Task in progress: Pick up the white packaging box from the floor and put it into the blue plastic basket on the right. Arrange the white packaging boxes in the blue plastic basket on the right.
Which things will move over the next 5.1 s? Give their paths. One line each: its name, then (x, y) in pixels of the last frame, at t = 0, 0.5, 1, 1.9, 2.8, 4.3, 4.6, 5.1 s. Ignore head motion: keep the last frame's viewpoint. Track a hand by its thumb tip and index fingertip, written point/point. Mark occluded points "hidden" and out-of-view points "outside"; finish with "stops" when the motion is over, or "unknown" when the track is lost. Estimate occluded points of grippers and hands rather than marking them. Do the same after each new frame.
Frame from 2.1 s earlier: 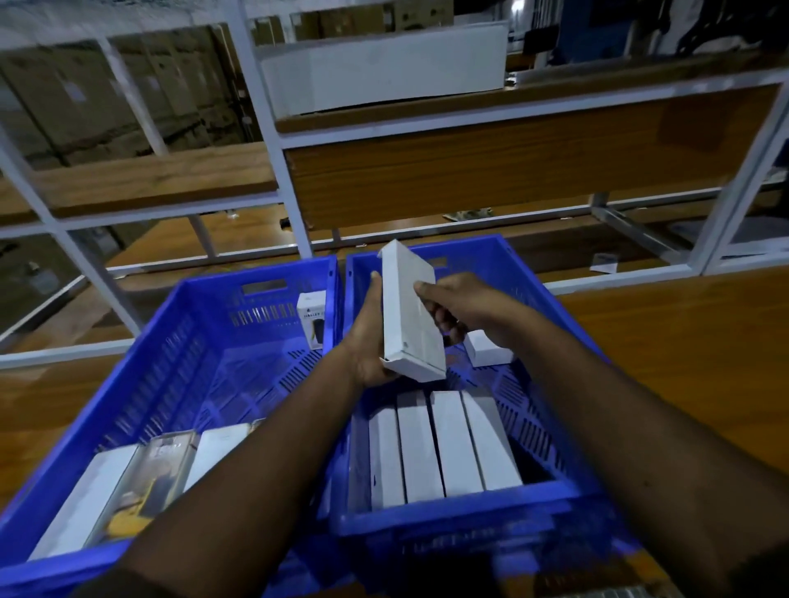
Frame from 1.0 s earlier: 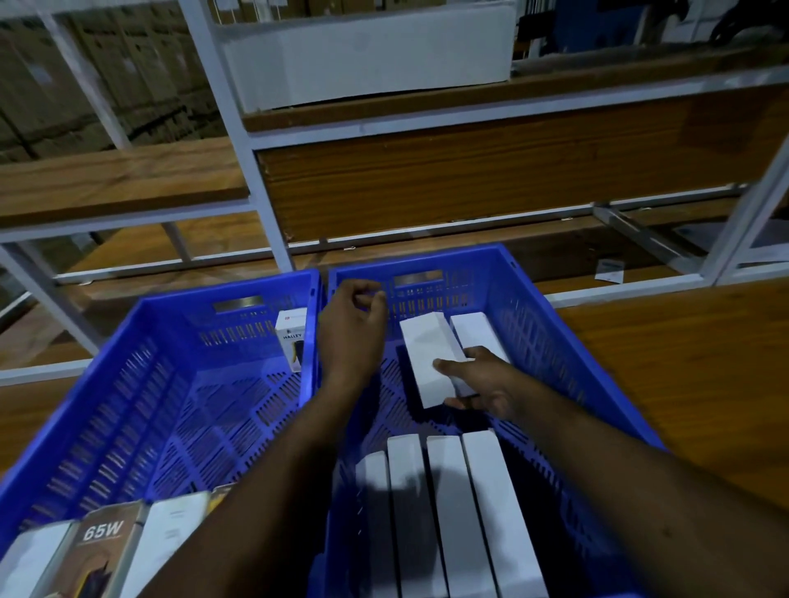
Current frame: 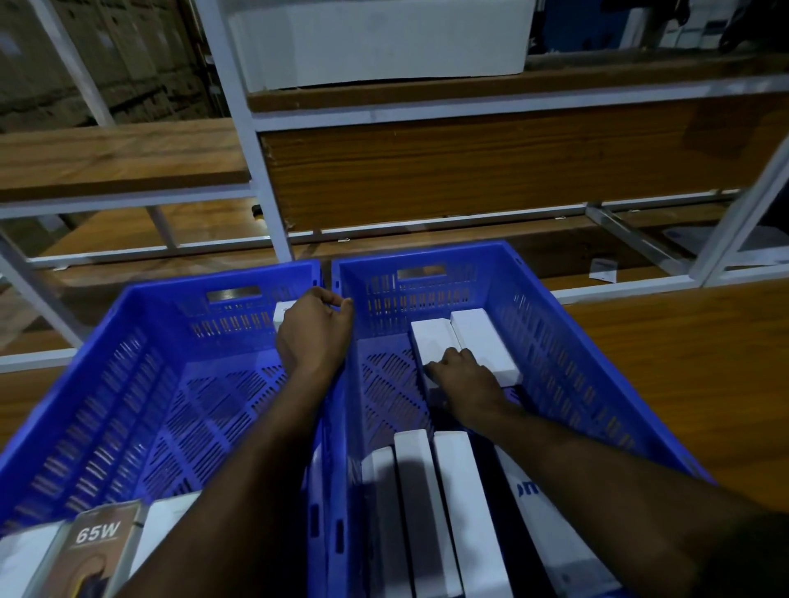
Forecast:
long white box: (555, 528) (555, 528) (555, 528) (544, 451) (462, 357) (473, 311) (489, 330) (483, 325)
left hand: (346, 293)/(339, 300) (350, 295)/(344, 304) (343, 301)/(337, 304) (356, 297)/(349, 297) (431, 306)/(434, 302) (355, 287)/(345, 268) (348, 288)/(346, 279) (352, 291)/(352, 283)
right hand: (457, 394)/(436, 367) (468, 380)/(446, 362) (496, 388)/(497, 373) (491, 397)/(497, 354) (449, 296)/(419, 307) (474, 315)/(481, 320) (481, 334)/(501, 345) (477, 356)/(477, 325)

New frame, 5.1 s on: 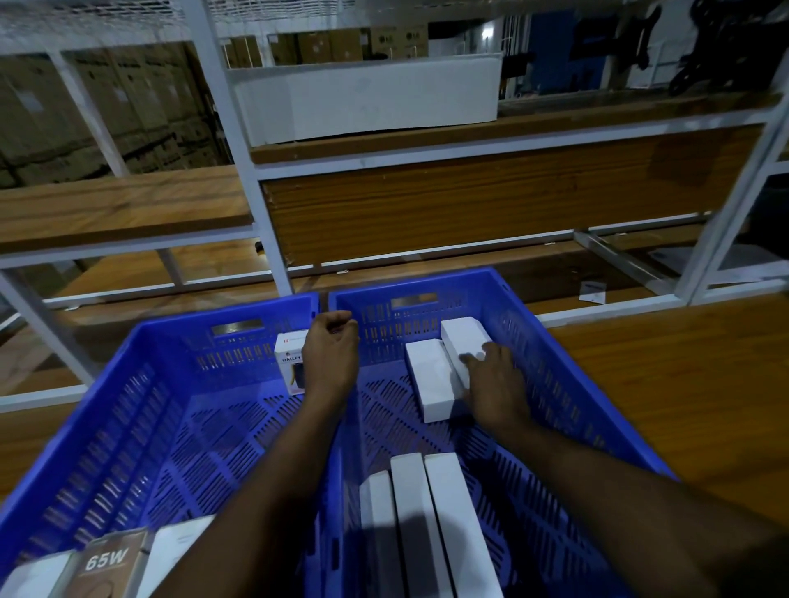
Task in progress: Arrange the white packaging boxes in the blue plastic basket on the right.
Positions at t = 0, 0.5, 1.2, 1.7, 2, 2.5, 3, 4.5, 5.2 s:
long white box: (461, 524) (461, 524) (480, 538) (467, 462) (437, 391) (436, 380) (406, 343) (392, 389) (382, 387)
left hand: (346, 321)/(346, 314) (346, 322)/(347, 315) (344, 323)/(346, 317) (356, 321)/(359, 318) (393, 336)/(382, 327) (454, 403)/(419, 339) (404, 330)/(413, 332) (332, 334)/(310, 322) (338, 335)/(314, 321)
right hand: (469, 379)/(467, 349) (472, 375)/(468, 354) (434, 477)/(466, 466) (440, 398)/(446, 385) (449, 336)/(454, 325) (453, 321)/(465, 324) (425, 324)/(423, 335) (384, 397)/(409, 392) (395, 419)/(397, 393)

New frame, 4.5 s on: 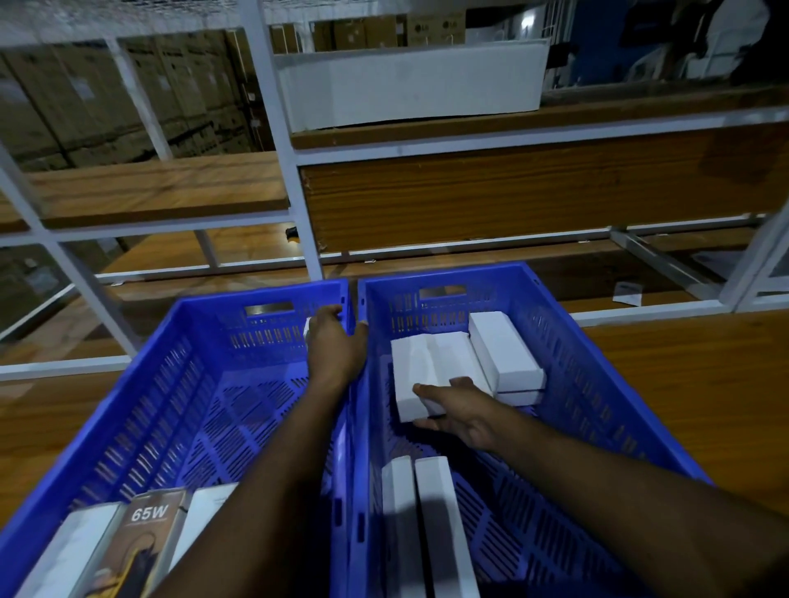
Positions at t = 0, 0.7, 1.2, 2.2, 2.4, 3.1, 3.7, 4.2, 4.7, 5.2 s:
long white box: (418, 376) (409, 374) (403, 370) (412, 358) (412, 357) (416, 380) stops
long white box: (445, 526) (445, 526) (445, 526) (445, 526) (445, 526) (458, 537) (449, 399) (457, 384) (435, 342) (447, 346)
left hand: (362, 319)/(340, 307) (367, 321)/(344, 305) (368, 321)/(347, 307) (369, 322)/(352, 311) (371, 323)/(354, 311) (387, 338)/(378, 317) (429, 347)/(416, 325) (479, 383)/(448, 331) (406, 307)/(422, 315) (434, 337)/(398, 330)
right hand: (410, 384)/(434, 382) (418, 406)/(421, 382) (417, 425)/(398, 410) (410, 408)/(395, 378) (416, 396)/(393, 367) (428, 480)/(439, 467) (466, 349)/(464, 345) (448, 321)/(458, 324) (443, 334)/(445, 345) (444, 351)/(443, 355)

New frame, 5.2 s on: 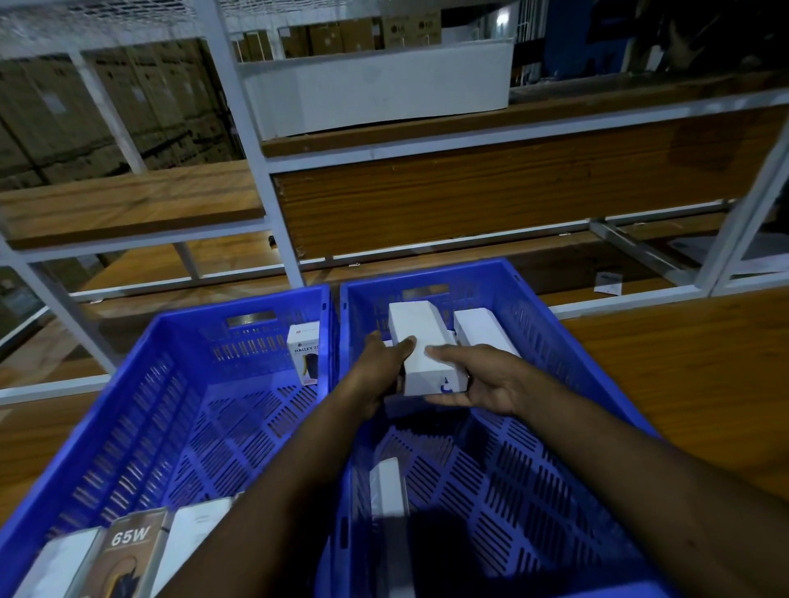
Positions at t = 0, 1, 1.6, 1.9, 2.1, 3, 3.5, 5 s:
long white box: (427, 348) (446, 359) (440, 355) (440, 352) stops
long white box: (391, 525) (391, 525) (391, 525) (391, 525) (391, 525) (412, 460) (417, 384) (399, 385)
left hand: (415, 339)/(381, 333) (353, 319)/(350, 305) (351, 341)/(350, 307) (358, 341)/(346, 315) (355, 348)/(348, 318) (372, 328)/(364, 307) (408, 326)/(399, 315) (339, 305)/(317, 300)
right hand: (425, 352)/(426, 356) (433, 378)/(492, 370) (453, 386)/(461, 385) (444, 395)/(450, 395) (396, 425)/(404, 423) (408, 403)/(420, 387) (422, 326)/(433, 323) (392, 403)/(399, 410)

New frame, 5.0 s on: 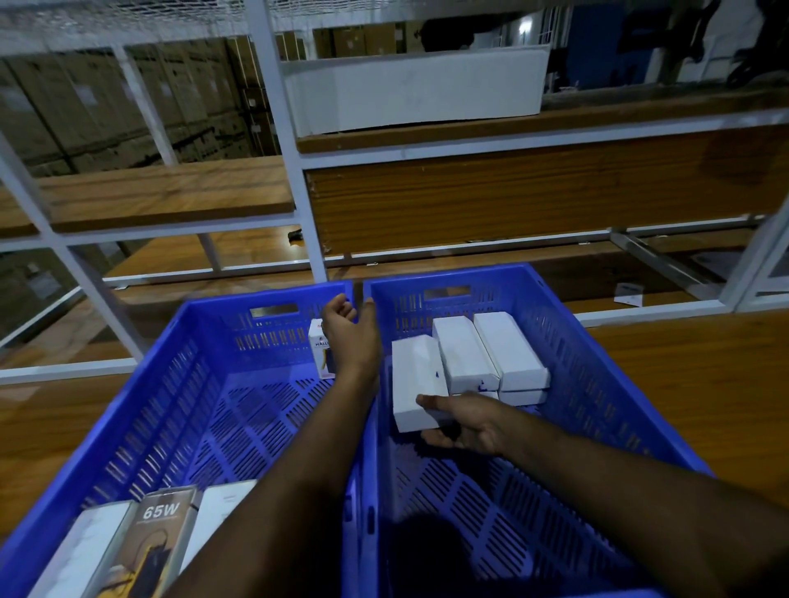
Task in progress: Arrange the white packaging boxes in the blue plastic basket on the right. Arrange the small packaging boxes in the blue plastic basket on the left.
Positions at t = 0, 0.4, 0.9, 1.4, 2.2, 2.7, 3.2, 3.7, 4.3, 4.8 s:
long white box: (419, 382) (415, 362) (411, 352) (418, 350) (421, 359) stops
left hand: (367, 300)/(344, 294) (368, 301)/(351, 296) (368, 303)/(352, 295) (369, 303)/(355, 296) (374, 304)/(360, 295) (376, 302)/(364, 293) (378, 304)/(371, 297) (386, 311)/(376, 302) (317, 320)/(320, 320) (174, 371)/(175, 368)
right hand: (413, 399)/(419, 407) (421, 389)/(439, 399) (424, 400)/(403, 379) (409, 400)/(401, 366) (439, 388)/(443, 362) (461, 377)/(473, 348) (472, 380)/(487, 348) (447, 381)/(452, 349) (338, 328)/(345, 306) (165, 475)/(205, 476)

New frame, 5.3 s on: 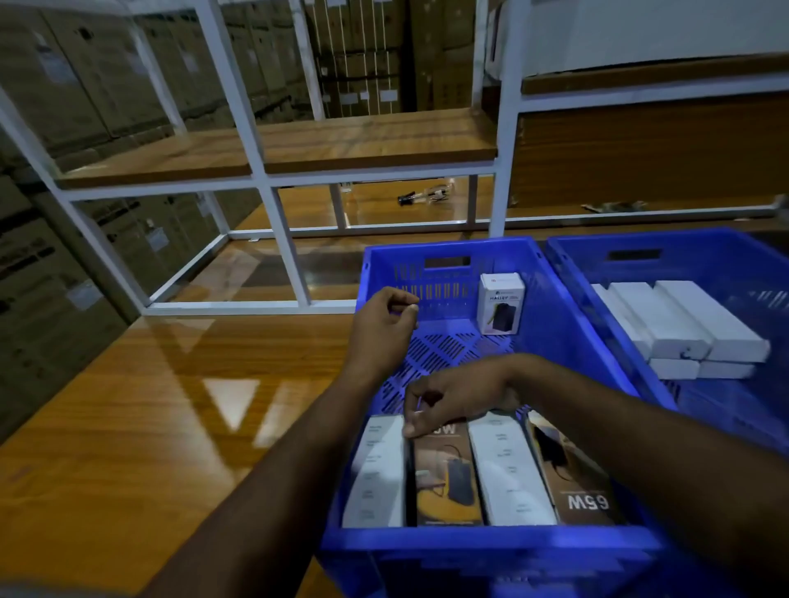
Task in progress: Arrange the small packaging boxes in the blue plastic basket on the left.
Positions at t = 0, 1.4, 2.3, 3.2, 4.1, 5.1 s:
brown and white 65W charger box: (445, 473) (469, 326) (464, 288) (448, 301) (456, 312) (460, 303)
left hand: (410, 305)/(413, 304) (484, 357)/(452, 300) (449, 270)/(462, 284) (449, 257)/(451, 290) (422, 283)/(426, 282) (404, 268)/(399, 262)
right hand: (406, 423)/(416, 420) (467, 281)/(462, 297) (483, 254)/(468, 262) (464, 270)/(465, 271) (453, 295)/(463, 269) (474, 297)/(468, 270)

